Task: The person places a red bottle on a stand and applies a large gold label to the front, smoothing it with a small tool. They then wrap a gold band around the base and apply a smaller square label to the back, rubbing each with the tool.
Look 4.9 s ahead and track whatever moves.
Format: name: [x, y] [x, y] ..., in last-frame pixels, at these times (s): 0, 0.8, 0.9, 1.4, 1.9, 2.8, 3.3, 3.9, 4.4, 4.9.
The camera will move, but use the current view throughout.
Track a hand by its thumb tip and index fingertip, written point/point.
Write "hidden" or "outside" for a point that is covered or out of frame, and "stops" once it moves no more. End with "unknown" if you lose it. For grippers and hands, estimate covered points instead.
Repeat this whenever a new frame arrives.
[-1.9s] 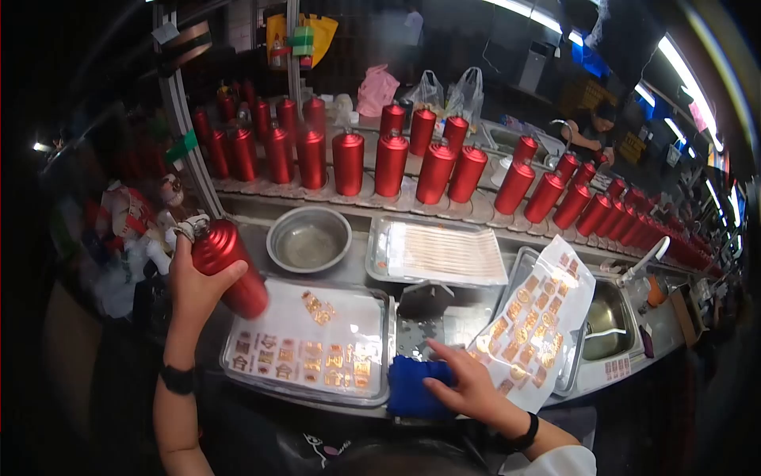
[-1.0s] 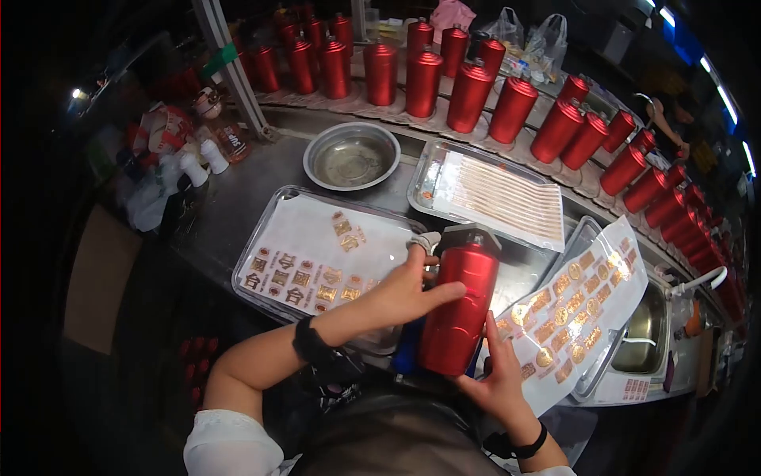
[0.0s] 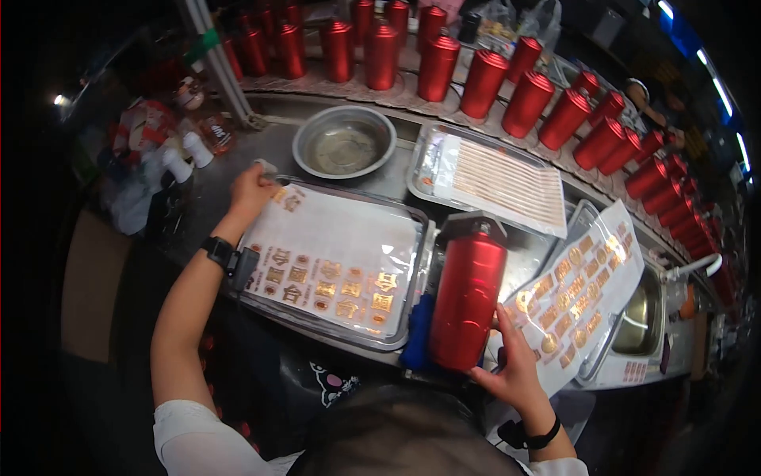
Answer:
red bottle: [467, 297] [482, 305] [482, 305] [481, 299] [479, 297] [477, 291] stops
large gold character label: [285, 196] [483, 296] [485, 290] [480, 286] stops
left hand: [271, 187]/[270, 174] [486, 272]/[502, 253] [491, 265]/[498, 249] [486, 252]/[504, 222] [483, 251]/[499, 223] [471, 290]/[446, 235] [474, 300]/[445, 236] unknown
right hand: [468, 372]/[501, 305] [499, 349]/[513, 296] [503, 320]/[521, 277] [482, 301]/[507, 265] [476, 302]/[507, 264] [499, 283]/[504, 261] [496, 283]/[503, 263] [494, 284]/[503, 261] [478, 298]/[502, 263] [484, 293]/[501, 261]

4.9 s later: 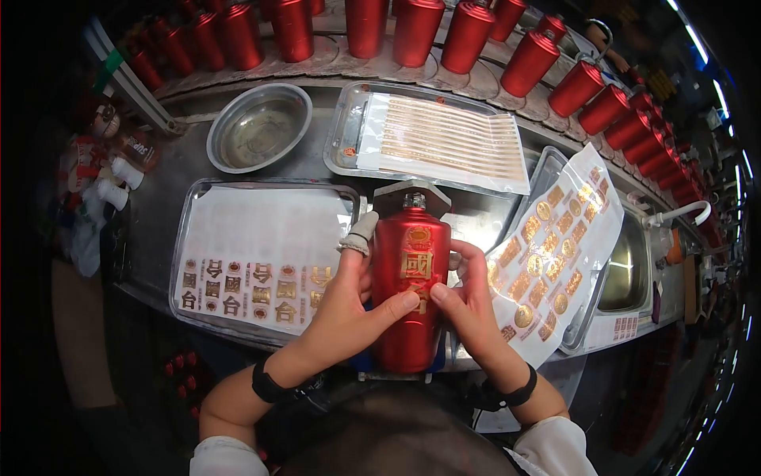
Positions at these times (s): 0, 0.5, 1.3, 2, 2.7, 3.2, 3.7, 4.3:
left hand: [414, 300]/[372, 221] [412, 307]/[371, 220] [413, 270]/[380, 209] [412, 253]/[387, 207] [413, 241]/[395, 212] [411, 260]/[388, 220] [415, 298]/[385, 239] [414, 299]/[383, 235]
right hand: [424, 291]/[447, 241] [417, 303]/[449, 244] [424, 267]/[448, 232] [426, 252]/[450, 230] [430, 249]/[447, 233] [426, 263]/[450, 231] [441, 283]/[446, 250] [438, 278]/[447, 246]

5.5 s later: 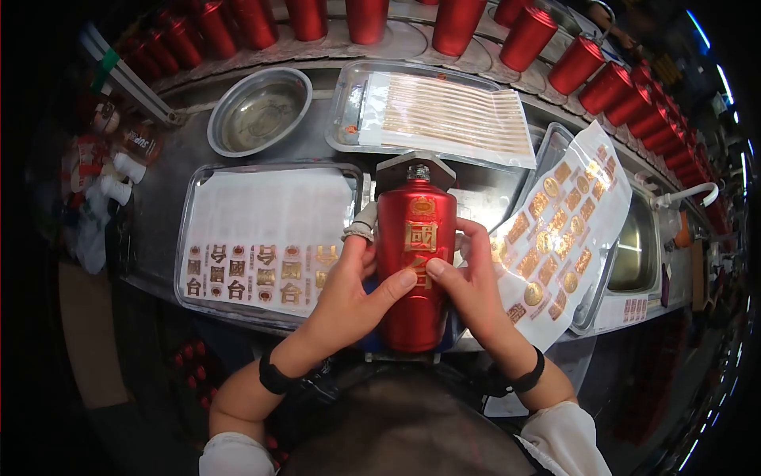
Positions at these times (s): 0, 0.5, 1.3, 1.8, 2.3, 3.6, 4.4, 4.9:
small dark blue squeegee: hidden hidden [445, 277] [475, 175] [388, 325] [481, 267] [487, 283] [469, 289]
left hand: [411, 276]/[390, 227] [424, 256]/[390, 227] [411, 289]/[384, 224] [411, 294]/[385, 225] [357, 264]/[346, 214] [419, 287]/[414, 233] [428, 328]/[446, 297] [400, 293]/[404, 263]
right hand: [427, 263]/[451, 219] [426, 270]/[450, 222] [441, 282]/[452, 249] [458, 177]/[472, 154] [396, 355]/[384, 350] [483, 260]/[497, 249] [492, 274]/[504, 256] [463, 287]/[480, 262]

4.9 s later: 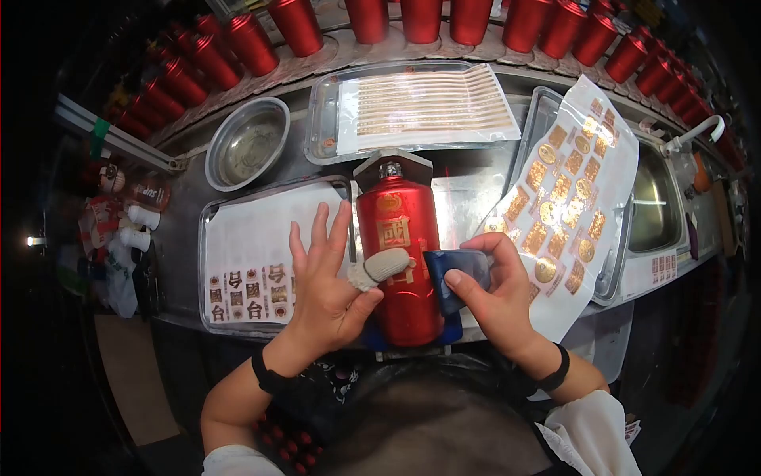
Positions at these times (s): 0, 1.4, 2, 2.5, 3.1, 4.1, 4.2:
small dark blue squeegee: [457, 276] [459, 273] [472, 278] [398, 258] [400, 325] [451, 260] [411, 268]
left hand: [385, 290]/[389, 260] [389, 232]/[396, 210] [397, 330]/[405, 300] [367, 228]/[370, 202] [333, 302]/[323, 255] [408, 325]/[416, 289] [384, 319]/[386, 276]
right hand: [449, 275]/[465, 247] [447, 273]/[462, 247] [466, 278]/[484, 250] [390, 254]/[391, 227] [403, 334]/[387, 329] [445, 270]/[451, 254] [428, 279]/[421, 266]

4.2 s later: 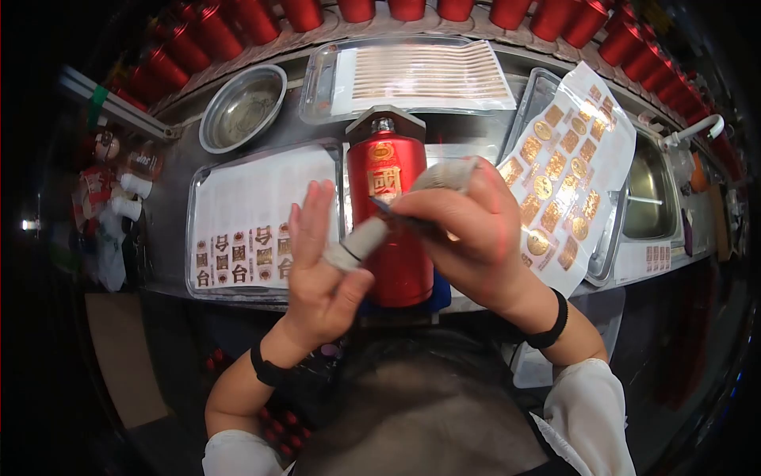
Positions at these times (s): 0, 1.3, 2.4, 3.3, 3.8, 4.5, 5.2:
large gold character label: [385, 192] [382, 201] [386, 194] [397, 182] stops
gold band label with medallion: hidden [576, 126] [550, 133] [396, 265] [402, 256] stops
left hand: [368, 271]/[373, 226] [375, 243]/[348, 190] [364, 245]/[333, 186] [325, 275]/[322, 234] [342, 258]/[335, 219] [328, 243]/[305, 195] [365, 248]/[347, 191]
right hand: [416, 227]/[409, 210] [573, 129]/[562, 111] [571, 125]/[573, 123] [453, 268]/[456, 259] [448, 242]/[450, 242] [458, 219]/[452, 211] [419, 243]/[429, 214]

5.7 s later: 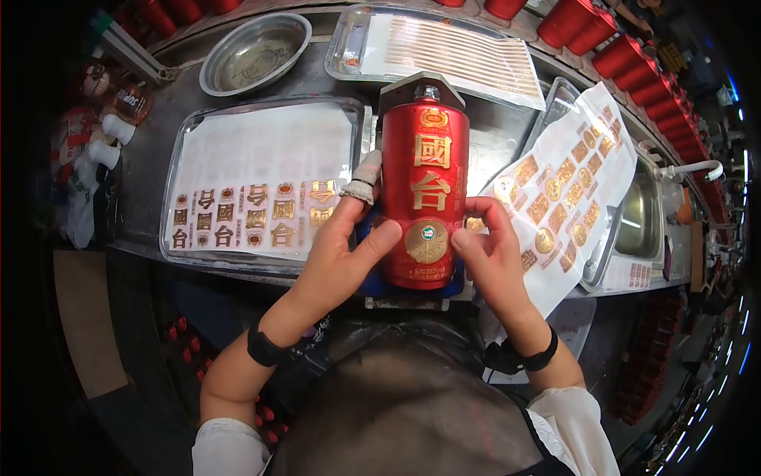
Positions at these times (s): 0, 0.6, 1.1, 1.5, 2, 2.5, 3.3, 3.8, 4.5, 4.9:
left hand: [399, 228]/[376, 162] [403, 233]/[377, 166] [408, 236]/[379, 162] [409, 234]/[380, 163] [419, 233]/[390, 164] [398, 268]/[377, 190] [398, 270]/[376, 192] [400, 271]/[377, 192] [409, 256]/[376, 175] [415, 244]/[381, 168]
right hand: [448, 234]/[458, 207] [450, 235]/[460, 203] [444, 239]/[456, 207] [441, 229]/[455, 208] [445, 228]/[455, 209] [446, 269]/[461, 226] [449, 268]/[461, 226] [444, 273]/[460, 229] [442, 250]/[460, 225] [444, 230]/[462, 220]

